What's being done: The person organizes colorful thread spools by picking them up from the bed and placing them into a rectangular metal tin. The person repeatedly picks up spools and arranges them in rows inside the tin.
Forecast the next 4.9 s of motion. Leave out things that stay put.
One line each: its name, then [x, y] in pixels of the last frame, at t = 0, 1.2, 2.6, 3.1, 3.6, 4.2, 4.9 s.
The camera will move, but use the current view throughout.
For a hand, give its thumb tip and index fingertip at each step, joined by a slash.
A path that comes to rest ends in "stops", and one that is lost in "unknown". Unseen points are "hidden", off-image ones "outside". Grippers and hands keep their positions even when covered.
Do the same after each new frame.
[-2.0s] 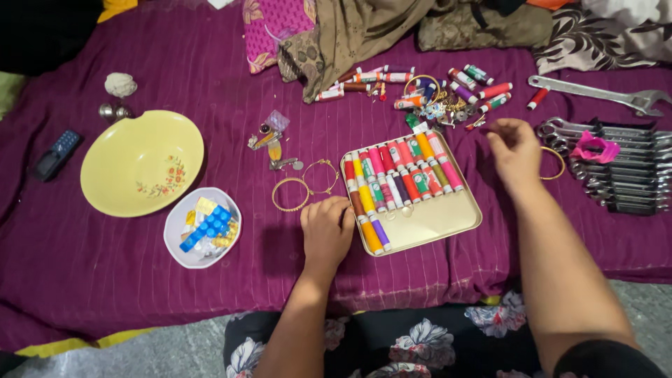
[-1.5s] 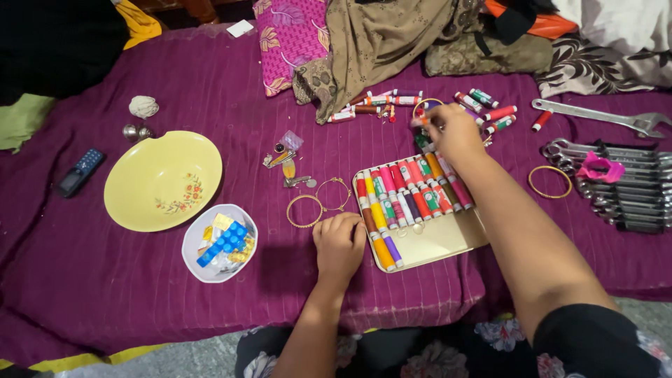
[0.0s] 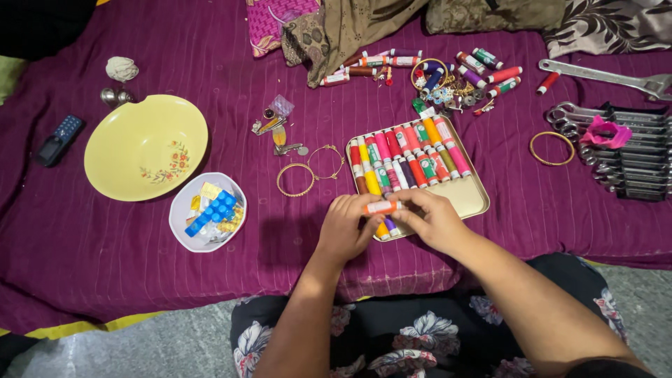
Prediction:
orange thread spool with green label: [382, 207] [399, 218] stops
navy blue thread spool: [433, 80] [433, 80] [433, 80] [433, 80] [433, 73] [410, 216] [408, 214]
left hand: [383, 216]/[378, 199] [372, 206]/[370, 198] [372, 205]/[371, 200] [370, 199]/[370, 195] stops
right hand: [396, 214]/[391, 198] [398, 235]/[409, 219] [438, 206]/[436, 182] [465, 111]/[469, 102] [435, 88]/[427, 77] [427, 226]/[411, 220] [420, 234]/[409, 216]

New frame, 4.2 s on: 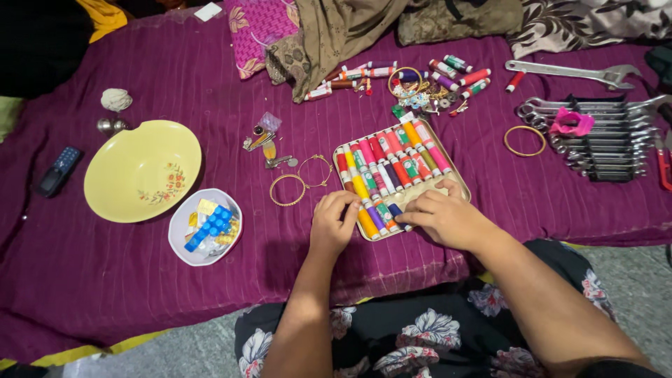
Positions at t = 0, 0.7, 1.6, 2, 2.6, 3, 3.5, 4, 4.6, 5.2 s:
orange thread spool with white label: [381, 71] [381, 71] [381, 71] [394, 100] [414, 146] [403, 198] [403, 204] stops
pale pink thread spool with white label: [318, 92] [318, 92] [318, 92] [318, 92] [318, 92] [318, 92] [318, 92] [318, 92] [319, 102] [421, 182]
right hand: [416, 225]/[400, 220] [410, 232]/[398, 216] [407, 112]/[410, 107] [361, 76]/[353, 57] [416, 169]/[429, 151] [404, 213]/[413, 199] [402, 216]/[411, 201] [394, 153]/[400, 152] [324, 107]/[324, 98] [420, 186]/[429, 174]

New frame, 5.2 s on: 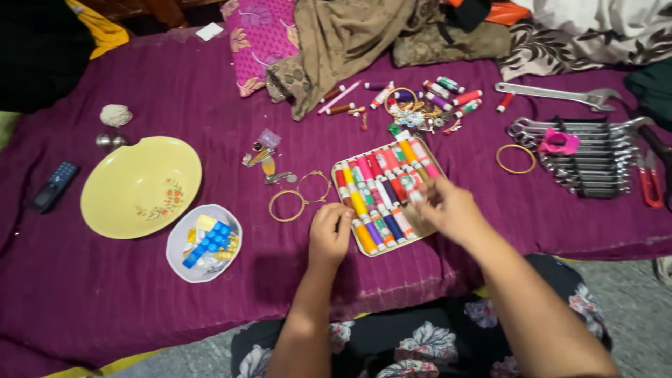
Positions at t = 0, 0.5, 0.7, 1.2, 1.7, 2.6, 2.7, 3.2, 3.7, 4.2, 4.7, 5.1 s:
pale pink thread spool with white label: [417, 200] [411, 216] [410, 216] [416, 214] stops
brown thread spool: [340, 108] [340, 108] [340, 108] [340, 108] [369, 139] [431, 205] [426, 208] stops
dark maroon thread spool: [332, 93] [332, 93] [332, 93] [332, 93] [332, 93] [332, 93] [332, 93] [332, 93] [332, 93] [330, 100] [426, 168] [437, 200]
right hand: [415, 203]/[423, 192] [409, 223]/[415, 210] [408, 224]/[415, 210] [387, 177]/[396, 169] [347, 112]/[339, 97] [430, 217]/[439, 204] [425, 218]/[434, 207] [426, 188]/[430, 184] [351, 118]/[348, 110] [338, 107]/[343, 95] [424, 173]/[432, 162] [435, 211]/[446, 193]

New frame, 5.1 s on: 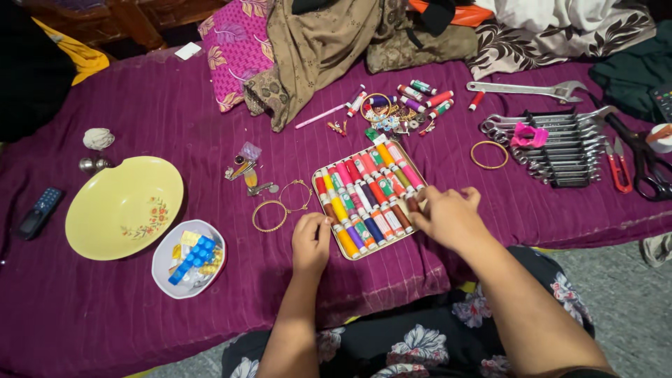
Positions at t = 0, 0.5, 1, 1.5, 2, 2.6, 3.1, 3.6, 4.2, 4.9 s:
pink thread spool with green label: [441, 108] [441, 108] [441, 108] [441, 108] [440, 119] [438, 132] [422, 207] [420, 199] [401, 187] [360, 199]
gold bangle: [489, 154] [489, 154] [489, 154] [493, 142] [499, 136] [497, 136] [492, 142] stops
pink plastic flower: [529, 135] [529, 135] [529, 135] [529, 135] [529, 135] [534, 139] [525, 151] stops
right hand: [413, 219]/[423, 200] [414, 222]/[414, 209] [432, 194]/[436, 184] [446, 145]/[451, 141] [443, 128]/[441, 105] [441, 141]/[448, 131] [420, 212]/[427, 201] [424, 205]/[429, 196] [404, 190]/[409, 184] [360, 213]/[369, 202]

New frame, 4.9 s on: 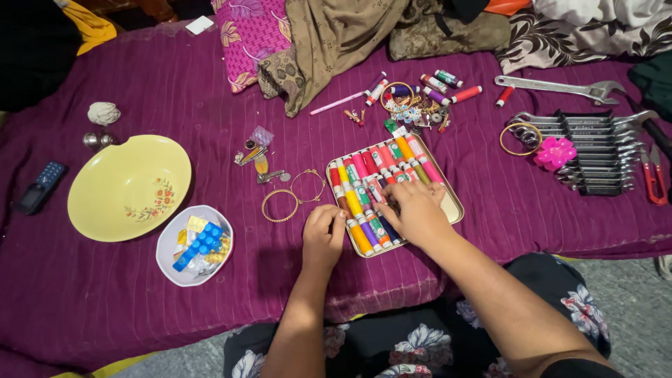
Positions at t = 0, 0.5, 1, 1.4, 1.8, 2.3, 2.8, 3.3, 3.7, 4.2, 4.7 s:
coral red thread spool: [466, 93] [466, 93] [466, 93] [456, 95] [459, 106] [411, 170] [389, 187] stops
purple thread spool: [436, 96] [436, 96] [436, 96] [436, 96] [436, 96] [436, 96] [436, 96] [436, 96] [438, 99] [437, 96] [468, 106]
right hand: [376, 208]/[386, 197] [381, 208]/[381, 191] [446, 137]/[451, 123] [462, 113]/[468, 82] [461, 120]/[468, 108] [413, 179]/[423, 173] [399, 181]/[407, 180] [453, 110]/[463, 102] [446, 114]/[444, 108] [437, 113]/[438, 103] [473, 117]/[477, 105]

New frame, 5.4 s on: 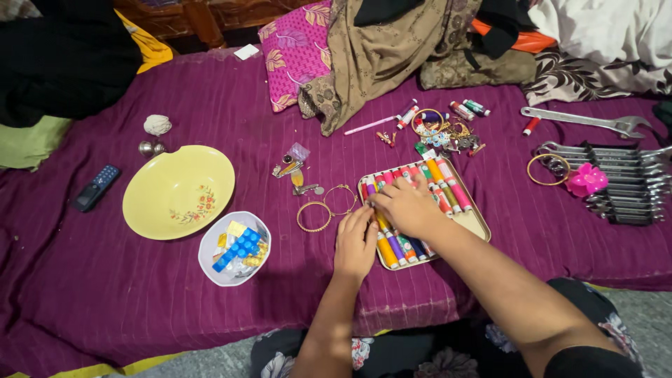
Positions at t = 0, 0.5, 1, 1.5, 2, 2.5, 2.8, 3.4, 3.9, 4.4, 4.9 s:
dark plum thread spool: [406, 109] [406, 109] [408, 144] [410, 185] [413, 234] [395, 243] stops
red thread spool with white and green label: [407, 118] [407, 118] [414, 149] [423, 187] [433, 235] [423, 230] [435, 213] [420, 196] [409, 182] [395, 190] [397, 191]
pink pen: [371, 125] [371, 125] [371, 125] [362, 128] [365, 141] stops
left hand: [374, 225]/[370, 209] [374, 221]/[371, 211] [371, 218]/[372, 212] [370, 219]/[372, 214] [379, 238]/[375, 220] [400, 259]/[395, 222] [396, 250]/[391, 219] [377, 230]/[358, 202] [378, 231]/[359, 202] [380, 230]/[367, 202] [379, 227]/[370, 198]
right hand: [380, 210]/[371, 197] [435, 165]/[437, 154] [407, 125]/[400, 111] [403, 135]/[403, 124] [414, 240]/[424, 219] [417, 244]/[421, 221] [433, 228]/[439, 207] [398, 226]/[396, 205] [410, 203]/[406, 183] [400, 211]/[395, 190] [401, 216]/[395, 195]

